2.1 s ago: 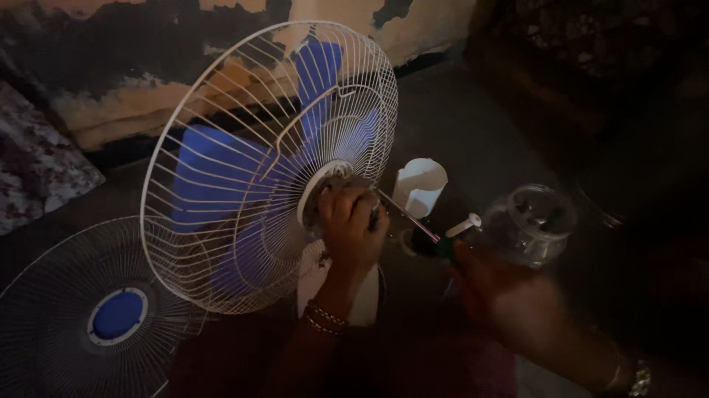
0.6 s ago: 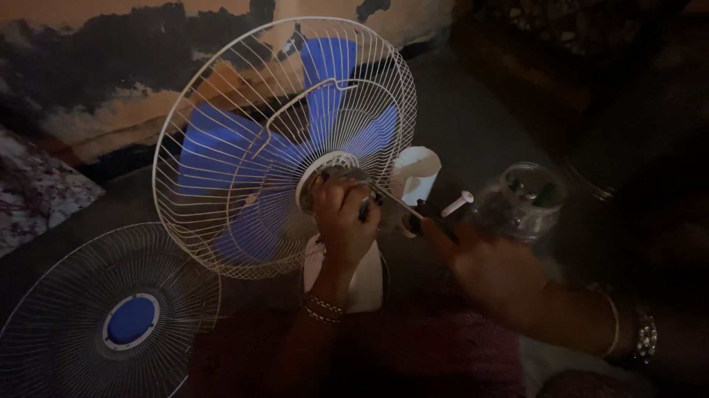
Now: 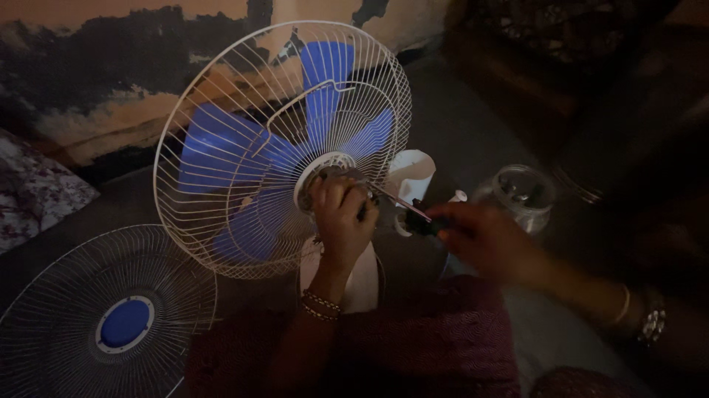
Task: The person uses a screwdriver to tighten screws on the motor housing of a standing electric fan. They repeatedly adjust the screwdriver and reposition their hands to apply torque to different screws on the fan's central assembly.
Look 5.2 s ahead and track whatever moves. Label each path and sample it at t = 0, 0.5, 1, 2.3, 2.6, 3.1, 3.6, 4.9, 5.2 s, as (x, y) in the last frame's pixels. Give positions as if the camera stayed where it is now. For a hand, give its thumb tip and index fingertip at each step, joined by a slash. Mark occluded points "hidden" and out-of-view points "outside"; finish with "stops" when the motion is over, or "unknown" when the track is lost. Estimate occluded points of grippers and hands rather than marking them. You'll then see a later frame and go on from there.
green-handled screwdriver: (421, 214) (420, 220) (422, 217) (395, 290) (379, 275) (377, 271) (377, 276) (368, 272) (366, 290)
electric fan with blue blades: (302, 168) (306, 167) (298, 170) (301, 156) (301, 156) (301, 156) (301, 156) (310, 157) (330, 152)
left hand: (368, 198)/(364, 195) (370, 195)/(363, 191) (364, 191)/(361, 190) (250, 209)/(291, 176) (267, 217)/(282, 209) (297, 219)/(299, 215) (298, 220)/(301, 217) (338, 229)/(312, 206) (317, 226)/(304, 204)
right hand: (438, 235)/(425, 214) (448, 245)/(433, 214) (433, 237)/(426, 214) (374, 274)/(374, 280) (361, 270)/(365, 277) (358, 265)/(358, 266) (356, 267)/(355, 255) (352, 274)/(355, 263) (352, 297)/(351, 279)

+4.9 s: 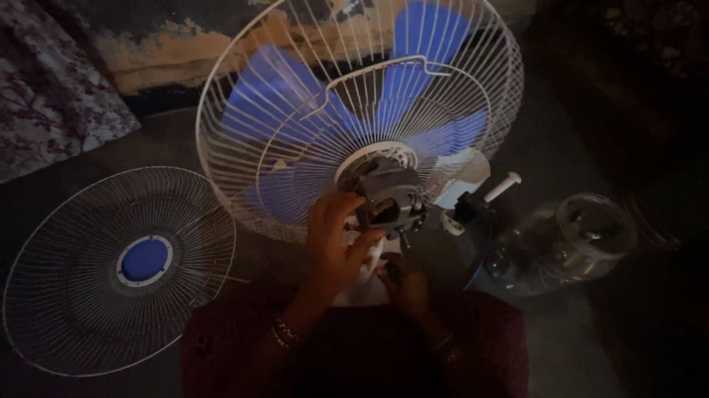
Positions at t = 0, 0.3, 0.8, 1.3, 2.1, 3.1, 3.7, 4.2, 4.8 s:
green-handled screwdriver: (393, 272) (389, 291) (368, 310) (340, 335) hidden (432, 268) (434, 271) (434, 271) (443, 278)
electric fan with blue blades: (368, 142) (390, 141) (392, 142) (387, 146) (391, 131) stops
left hand: (381, 230)/(359, 198) (360, 221)/(350, 194) (350, 223)/(344, 203) (335, 225)/(332, 217) (349, 231)/(347, 220) (415, 292)/(422, 267) (417, 296)/(431, 278) (417, 295)/(433, 275) (428, 316)/(441, 300)
right hand: (376, 271)/(381, 259) (371, 295)/(374, 276) (407, 314)/(400, 306) (369, 293)/(362, 277) (355, 354)/(338, 323) (421, 288)/(433, 279) (423, 283)/(435, 274) (418, 284)/(436, 276) (443, 313)/(444, 299)

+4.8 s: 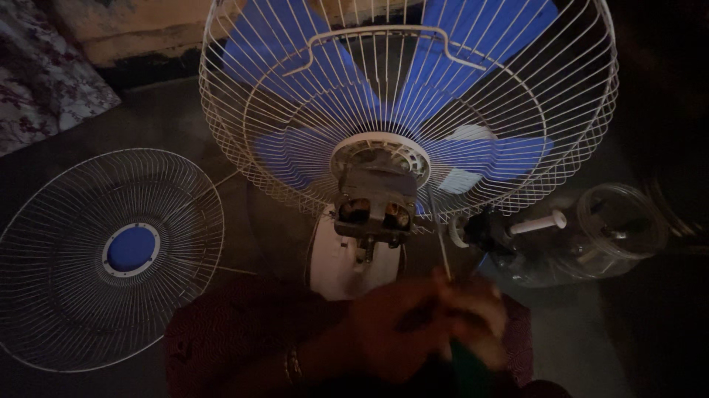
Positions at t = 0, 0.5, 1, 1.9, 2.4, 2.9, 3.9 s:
green-handled screwdriver: (451, 293) (449, 301) (474, 301) (502, 307) (440, 306) (413, 312) (405, 298)
left hand: (432, 336)/(448, 319) (449, 343)/(453, 331) (463, 338)/(462, 321) (362, 284)/(363, 270) (383, 304)/(380, 289) (430, 393)/(434, 372) outside
right hand: (449, 331)/(451, 317) (449, 338)/(464, 328) (479, 328)/(505, 310) (519, 322)/(489, 290) (475, 329)/(468, 296) (453, 367)/(439, 328) (453, 393)/(441, 353)

